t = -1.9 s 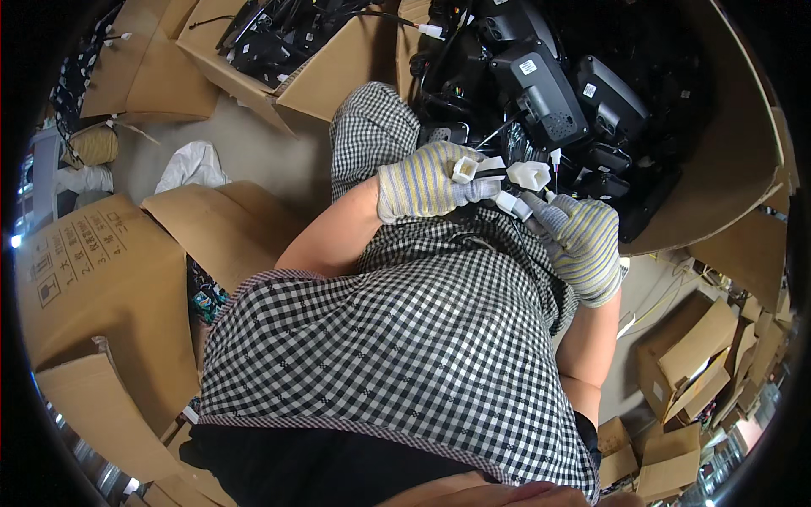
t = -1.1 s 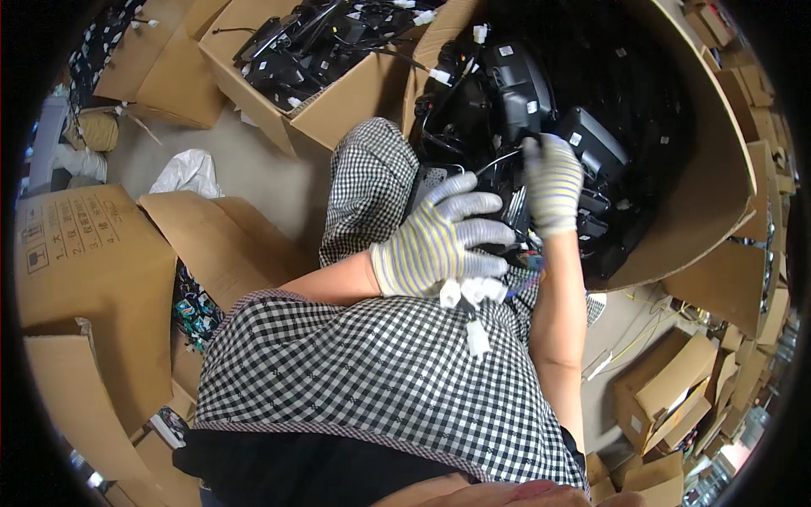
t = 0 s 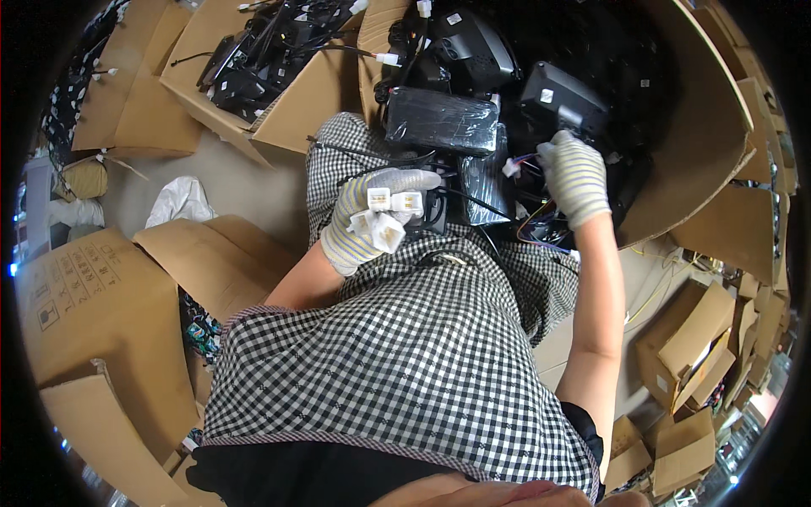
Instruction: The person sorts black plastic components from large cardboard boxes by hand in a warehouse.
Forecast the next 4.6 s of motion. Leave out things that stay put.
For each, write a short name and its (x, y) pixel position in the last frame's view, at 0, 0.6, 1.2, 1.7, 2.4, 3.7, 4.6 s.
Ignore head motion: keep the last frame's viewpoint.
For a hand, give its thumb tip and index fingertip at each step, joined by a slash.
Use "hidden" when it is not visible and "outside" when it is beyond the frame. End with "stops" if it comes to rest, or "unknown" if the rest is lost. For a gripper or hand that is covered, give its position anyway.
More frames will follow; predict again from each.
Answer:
multicolored test cable with white plug: (532, 162) (532, 106) (635, 162) (502, 219) (517, 184) (504, 253) (582, 212)
bunch of black display units with white connectors: (437, 175) (440, 160) (438, 154) (433, 149) (435, 154) (440, 162) (367, 152)
black display unit with white label: (565, 98) (576, 97) (588, 97) (543, 131) (518, 141) (526, 131) hidden
left hand: (422, 208)/(434, 182) (443, 195)/(462, 173) (448, 194)/(464, 171) (466, 193)/(477, 152) (470, 207)/(474, 170) (459, 242)/(476, 215) (266, 53)/(321, 28)
right hand: (555, 156)/(553, 155) (543, 121)/(546, 120) (705, 164)/(702, 135) (507, 221)/(502, 200) (542, 181)/(522, 181) (537, 170)/(547, 151) (607, 219)/(569, 207)

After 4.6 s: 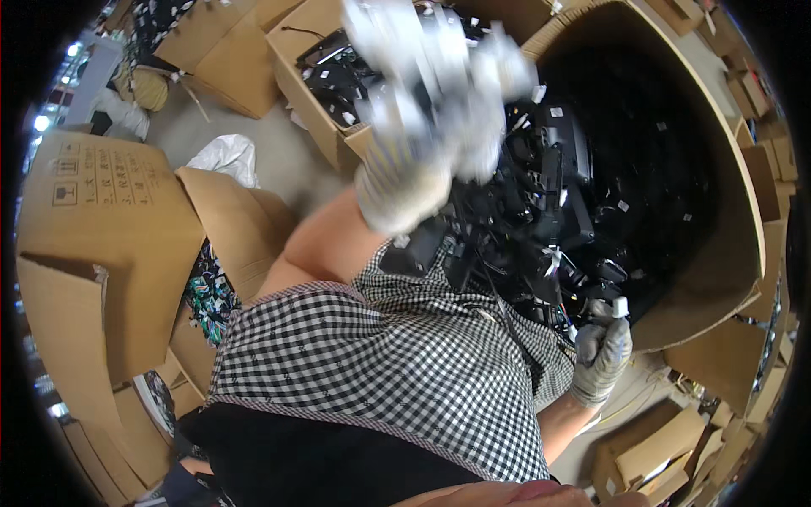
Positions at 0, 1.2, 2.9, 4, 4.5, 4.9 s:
multicolored test cable with white plug: (606, 312) (577, 311) (542, 277) (530, 303) (557, 288) (550, 285)
bunch of black display units with white connectors: (475, 209) (375, 83) stops
bunch of black display units with white connectors: hidden (526, 128) (509, 212) (521, 225) (525, 236) (512, 240)
left hand: (472, 105)/(507, 104) (509, 121)/(501, 118) (477, 222)/(485, 210) (516, 286)/(537, 268) (513, 287)/(536, 267) (492, 309)/(518, 290)
right hand: (624, 323)/(596, 304) (553, 297)/(537, 285) (568, 215)/(572, 209) (579, 278)/(563, 271) (543, 290)/(519, 301) (518, 306)/(498, 317)

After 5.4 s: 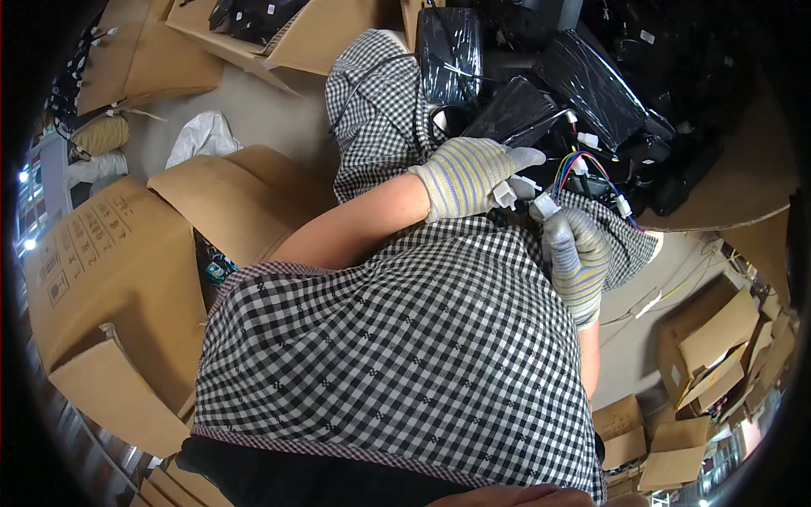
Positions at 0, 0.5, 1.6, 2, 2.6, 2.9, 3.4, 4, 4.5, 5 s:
multicolored test cable with white plug: (574, 160) (597, 173) (593, 170) (600, 178) (602, 178) (598, 173) (592, 164) (550, 164) (572, 190) (571, 186)
bunch of black display units with white connectors: (509, 112) (510, 113) (514, 114) (514, 112) (516, 113) (514, 109) (510, 116) (323, 102) (426, 105) (405, 104)
left hand: (518, 193)/(539, 156) (505, 203)/(531, 175) (504, 210)/(512, 197) (500, 211)/(497, 194) (497, 203)/(497, 193) (503, 204)/(500, 192) (537, 92)/(569, 32) (143, 160)/(191, 94) (499, 237)/(545, 189) (410, 210)/(448, 177)
right hand: (554, 219)/(542, 228) (559, 229)/(554, 193) (559, 243)/(546, 212) (564, 239)/(567, 214) (566, 228)/(569, 210) (558, 220)/(566, 211) (595, 198)/(600, 190) (547, 159)/(541, 166) (515, 252)/(506, 228) (548, 217)/(531, 197)

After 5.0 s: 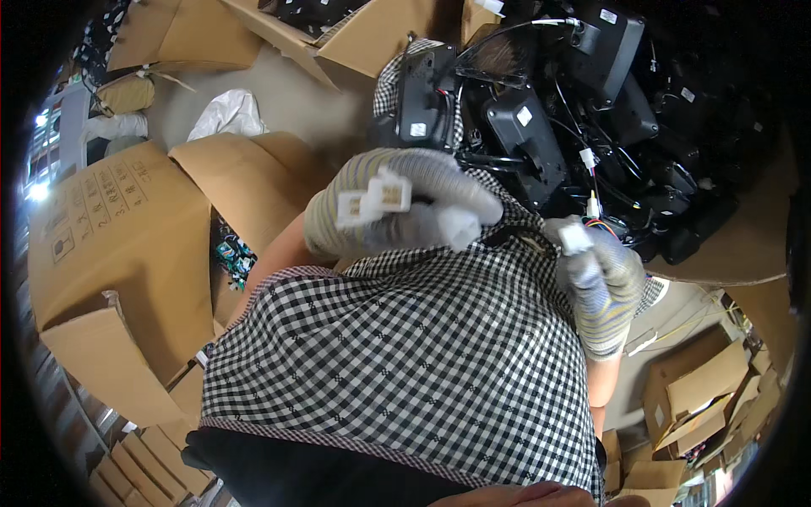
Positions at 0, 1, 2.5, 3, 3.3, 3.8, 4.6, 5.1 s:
multicolored test cable with white plug: (596, 228) (585, 229) (611, 225) (556, 207) (614, 225) (627, 228) (696, 378) (608, 221)
bunch of black display units with white connectors: (459, 127) (463, 147) (471, 129) (476, 139) (482, 151) (481, 164) (510, 160) (501, 141)
left hand: (449, 231)/(487, 204) (397, 256)/(412, 239) (518, 201)/(536, 176) (498, 211)/(503, 202) (470, 242)/(463, 237) (440, 244)/(447, 235) (469, 176)/(476, 163) (530, 211)/(554, 174)
right hand: (571, 255)/(557, 233) (432, 244)/(435, 246) (503, 221)/(503, 208) (550, 222)/(557, 196) (521, 256)/(510, 233) (567, 204)/(571, 199) unknown

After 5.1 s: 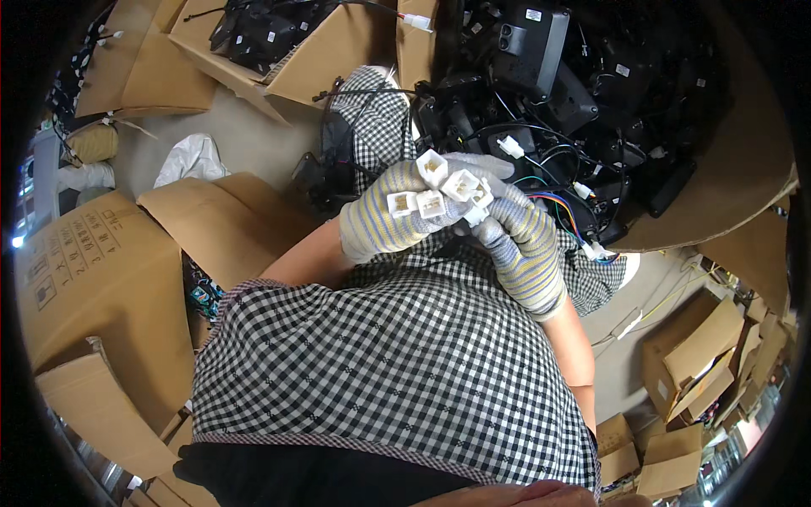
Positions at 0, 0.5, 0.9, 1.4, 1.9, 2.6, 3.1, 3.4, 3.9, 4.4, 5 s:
multicolored test cable with white plug: (555, 203) (671, 356) (576, 245) (556, 240) (585, 235) (537, 233) (671, 226) (565, 224) (516, 214) (489, 200) (485, 210)
bunch of black display units with white connectors: (437, 146) (412, 146) (406, 147) (430, 155) (429, 156) (431, 157) (438, 156) (420, 141) (415, 135) (433, 147) (424, 150)
black display unit with glossy screen: hidden hidden hidden hidden hidden hidden (638, 156) (522, 96) (508, 123) (513, 131) (509, 125)
left hand: (472, 205)/(494, 169) (257, 89)/(311, 75) (385, 186)/(395, 170) (384, 221)/(404, 201) (372, 227)/(383, 210) (356, 173)/(365, 166) (359, 172)/(368, 163) (404, 170)/(403, 160) (435, 175)/(443, 156) (447, 206)/(461, 168) (431, 214)/(446, 179)
right hand: (476, 227)/(471, 218) (719, 405)/(711, 403) (482, 197)/(471, 213) (424, 211)/(417, 242) (510, 133)/(495, 142) (560, 182)/(565, 181) (727, 233)/(715, 187) (465, 173)/(465, 162) (516, 188)/(505, 185) (502, 195)/(481, 226) (510, 167)/(525, 145)

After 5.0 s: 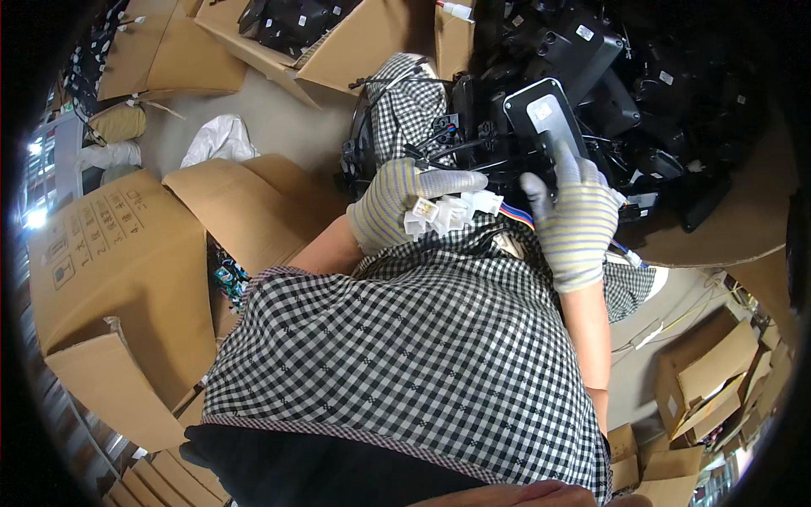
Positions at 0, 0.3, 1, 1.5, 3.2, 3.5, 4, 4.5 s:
multicolored test cable with white plug: (517, 214) (517, 263) (579, 266) (585, 214) (540, 280) (531, 277) (556, 263) (580, 256)
bunch of black display units with white connectors: (459, 146) (465, 144) hidden outside outside stops
bunch of black display units with white connectors: hidden hidden hidden hidden (540, 176) (544, 143) (625, 199) (744, 303)
left hand: (462, 213)/(480, 179) (457, 245)/(482, 214) outside unknown
right hand: (546, 170)/(563, 149) (595, 147)/(594, 133) (607, 303)/(575, 260) (602, 236)/(582, 215) (544, 289)/(537, 276) (532, 289)/(526, 275) (560, 275)/(551, 260) (590, 273)/(579, 250)

